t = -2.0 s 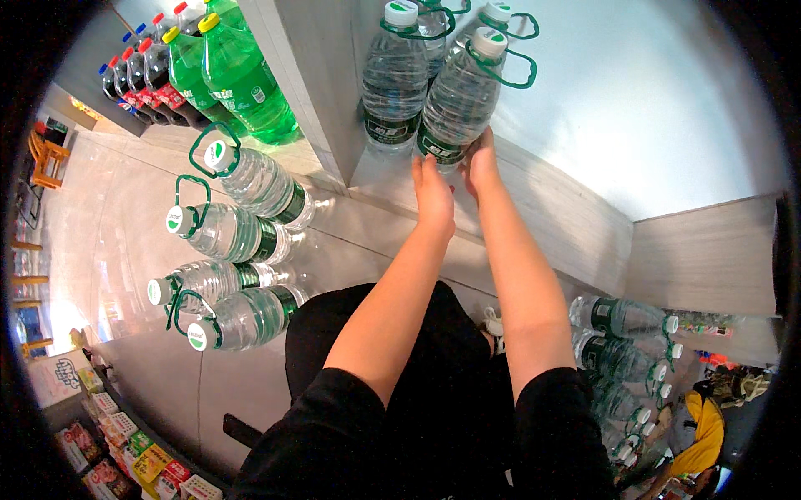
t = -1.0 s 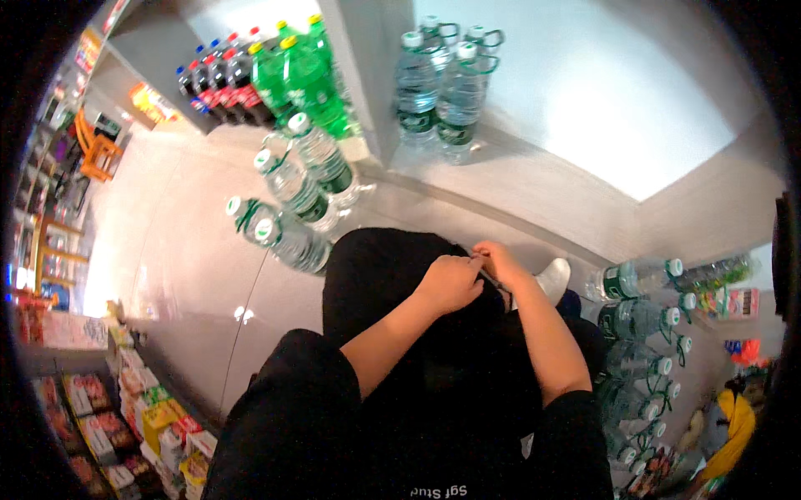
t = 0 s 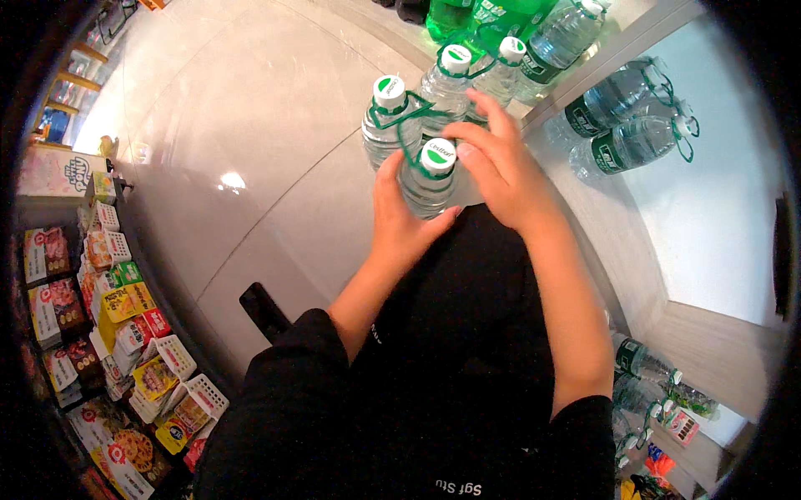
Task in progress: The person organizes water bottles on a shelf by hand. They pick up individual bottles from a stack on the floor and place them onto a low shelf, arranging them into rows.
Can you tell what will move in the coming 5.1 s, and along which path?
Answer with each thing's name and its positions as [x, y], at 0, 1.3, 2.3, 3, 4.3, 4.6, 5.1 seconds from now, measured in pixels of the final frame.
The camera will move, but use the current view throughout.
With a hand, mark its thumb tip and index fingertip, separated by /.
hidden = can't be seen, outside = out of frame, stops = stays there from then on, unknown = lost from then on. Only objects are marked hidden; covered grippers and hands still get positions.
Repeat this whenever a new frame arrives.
clear water bottle with green label and handle: [428, 184] [408, 202] [717, 317] [681, 238] [655, 206] [655, 194] [661, 174]
left hand: [453, 209]/[399, 152] [422, 214]/[386, 178] [653, 294]/[688, 220] [634, 239]/[650, 183] [596, 230]/[596, 200] [593, 225]/[594, 194] [601, 203]/[600, 177]
right hand: [464, 150]/[457, 134] [406, 205]/[430, 187] [736, 308]/[749, 292] [682, 217]/[690, 206] [591, 225]/[612, 218] [587, 213]/[609, 210] [596, 191]/[615, 193]

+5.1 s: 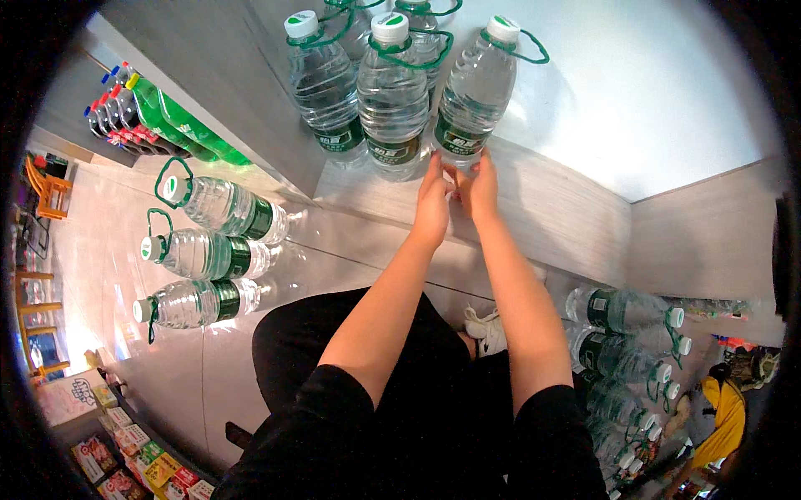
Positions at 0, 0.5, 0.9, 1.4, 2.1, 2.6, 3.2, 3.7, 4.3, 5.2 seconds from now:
clear water bottle with green label and handle: [476, 95] [469, 80] [469, 77] [473, 70] stops
clear water bottle with green label and handle: [196, 304] [196, 304] [196, 304] [196, 304] [196, 304] [196, 304] [194, 297] [202, 308] [151, 333] [496, 181]
left hand: [445, 184]/[435, 151] [449, 177]/[441, 148] [449, 169]/[441, 143] [469, 193]/[463, 176] [364, 357]/[360, 319] [219, 314]/[179, 313] [208, 298]/[180, 281] [209, 301]/[185, 279] [171, 351]/[111, 297] [521, 189]/[505, 125]
right hand: [446, 166]/[476, 147] [445, 151]/[474, 132] [446, 144]/[475, 129] [468, 175]/[468, 175] [357, 262]/[355, 256] [177, 343]/[148, 313] [184, 319]/[193, 293] [179, 325]/[179, 300] [126, 377]/[91, 334] [494, 165]/[514, 133]

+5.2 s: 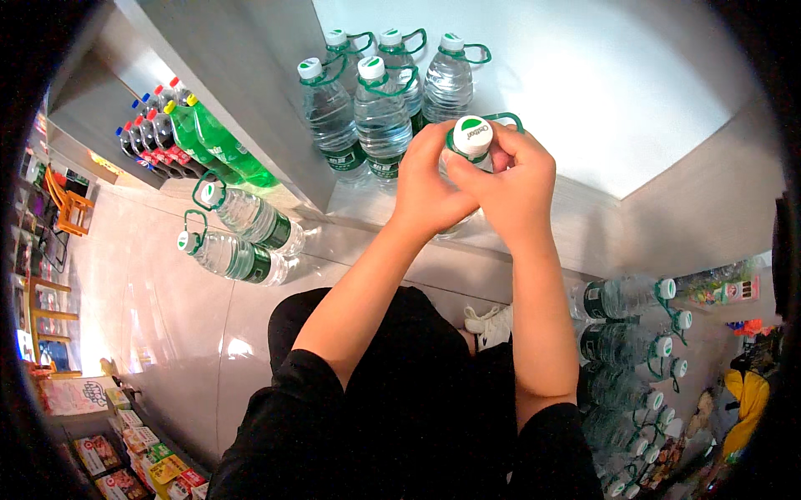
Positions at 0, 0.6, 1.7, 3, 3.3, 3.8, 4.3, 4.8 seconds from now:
clear water bottle with green label and handle: [464, 175] [450, 155] [443, 143] [441, 131] stops
left hand: [485, 178]/[465, 130] [477, 147]/[446, 106] [438, 199]/[413, 169] [440, 191]/[417, 175] [439, 196]/[418, 180] [447, 289]/[442, 280] [465, 319]/[462, 310] [463, 319]/[461, 314]
right hand: [454, 158]/[468, 132] [444, 133]/[465, 113] [431, 192]/[465, 167] [477, 120]/[481, 82] [467, 131]/[474, 93] [509, 319]/[516, 301] [489, 307]/[497, 289] [490, 307]/[497, 291]

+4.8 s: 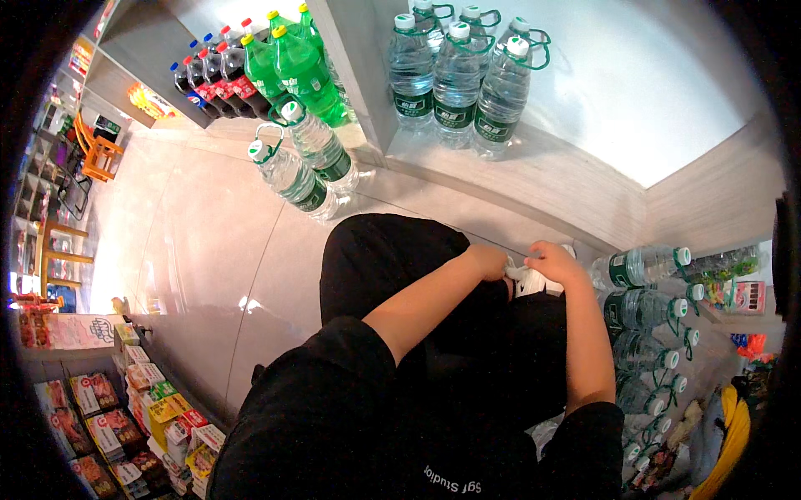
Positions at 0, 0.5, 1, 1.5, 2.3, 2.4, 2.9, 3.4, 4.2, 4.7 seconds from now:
clear water bottle with green label and handle: [294, 180] [294, 180] [294, 180] [291, 181] [318, 168] [345, 161] [560, 168] [589, 157] [581, 146] [551, 142]
left hand: [498, 274]/[496, 270] [502, 268]/[501, 259] [270, 180]/[256, 179] [294, 152]/[283, 144] [343, 152]/[335, 131] [374, 140]/[369, 116] [565, 146]/[564, 126] [588, 134]/[582, 121] [578, 143]/[552, 95] [523, 195]/[504, 164]
right hand: [526, 262]/[532, 251] [525, 262]/[532, 248] [516, 251]/[518, 240] [387, 198]/[389, 193] [346, 150]/[331, 109] [386, 141]/[380, 99] [582, 151]/[590, 127] [596, 133]/[598, 121] [579, 146]/[595, 126] [517, 176]/[556, 166]

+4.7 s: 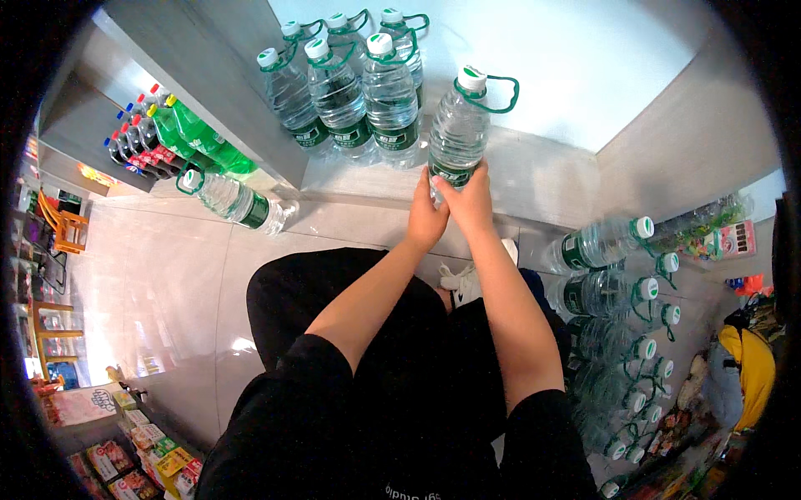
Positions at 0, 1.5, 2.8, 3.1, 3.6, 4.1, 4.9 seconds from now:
clear water bottle with green label and handle: [458, 135] [448, 68] [441, 73] stops
left hand: [450, 197]/[425, 167] [463, 144]/[429, 127] [426, 284]/[427, 272] [436, 286]/[437, 271] [439, 295]/[440, 287] [236, 229]/[225, 219] [234, 187]/[215, 166]
right hand: [435, 179]/[481, 156] [437, 117]/[467, 104] [406, 252]/[416, 253] [411, 256]/[417, 257] [417, 260]/[422, 262] [293, 212]/[282, 186] [225, 190]/[232, 172]

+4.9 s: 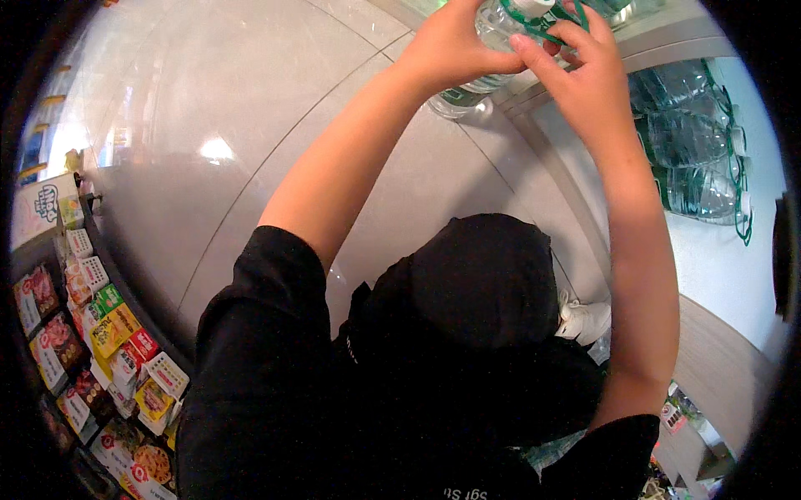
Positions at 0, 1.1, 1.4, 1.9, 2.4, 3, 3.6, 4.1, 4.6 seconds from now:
clear water bottle with green label and handle: [491, 52] [525, 95] [636, 178] [691, 289] [693, 268] [687, 252] [680, 236] [668, 218] [671, 207]
left hand: [532, 58]/outside [578, 117]/[557, 26] [665, 202]/[669, 91] [699, 316]/[730, 250] [699, 292]/[722, 234] [692, 277]/[712, 222] [668, 266]/[686, 220] [607, 259]/[627, 219] [611, 252]/[633, 210]
right hand: [523, 51]/[547, 42] [563, 68]/[590, 103] [698, 173]/[704, 220] [729, 302]/[730, 294] [723, 280]/[717, 288] [716, 264]/[710, 273] [697, 280]/[719, 286] [628, 241]/[649, 243] [631, 228]/[652, 230]

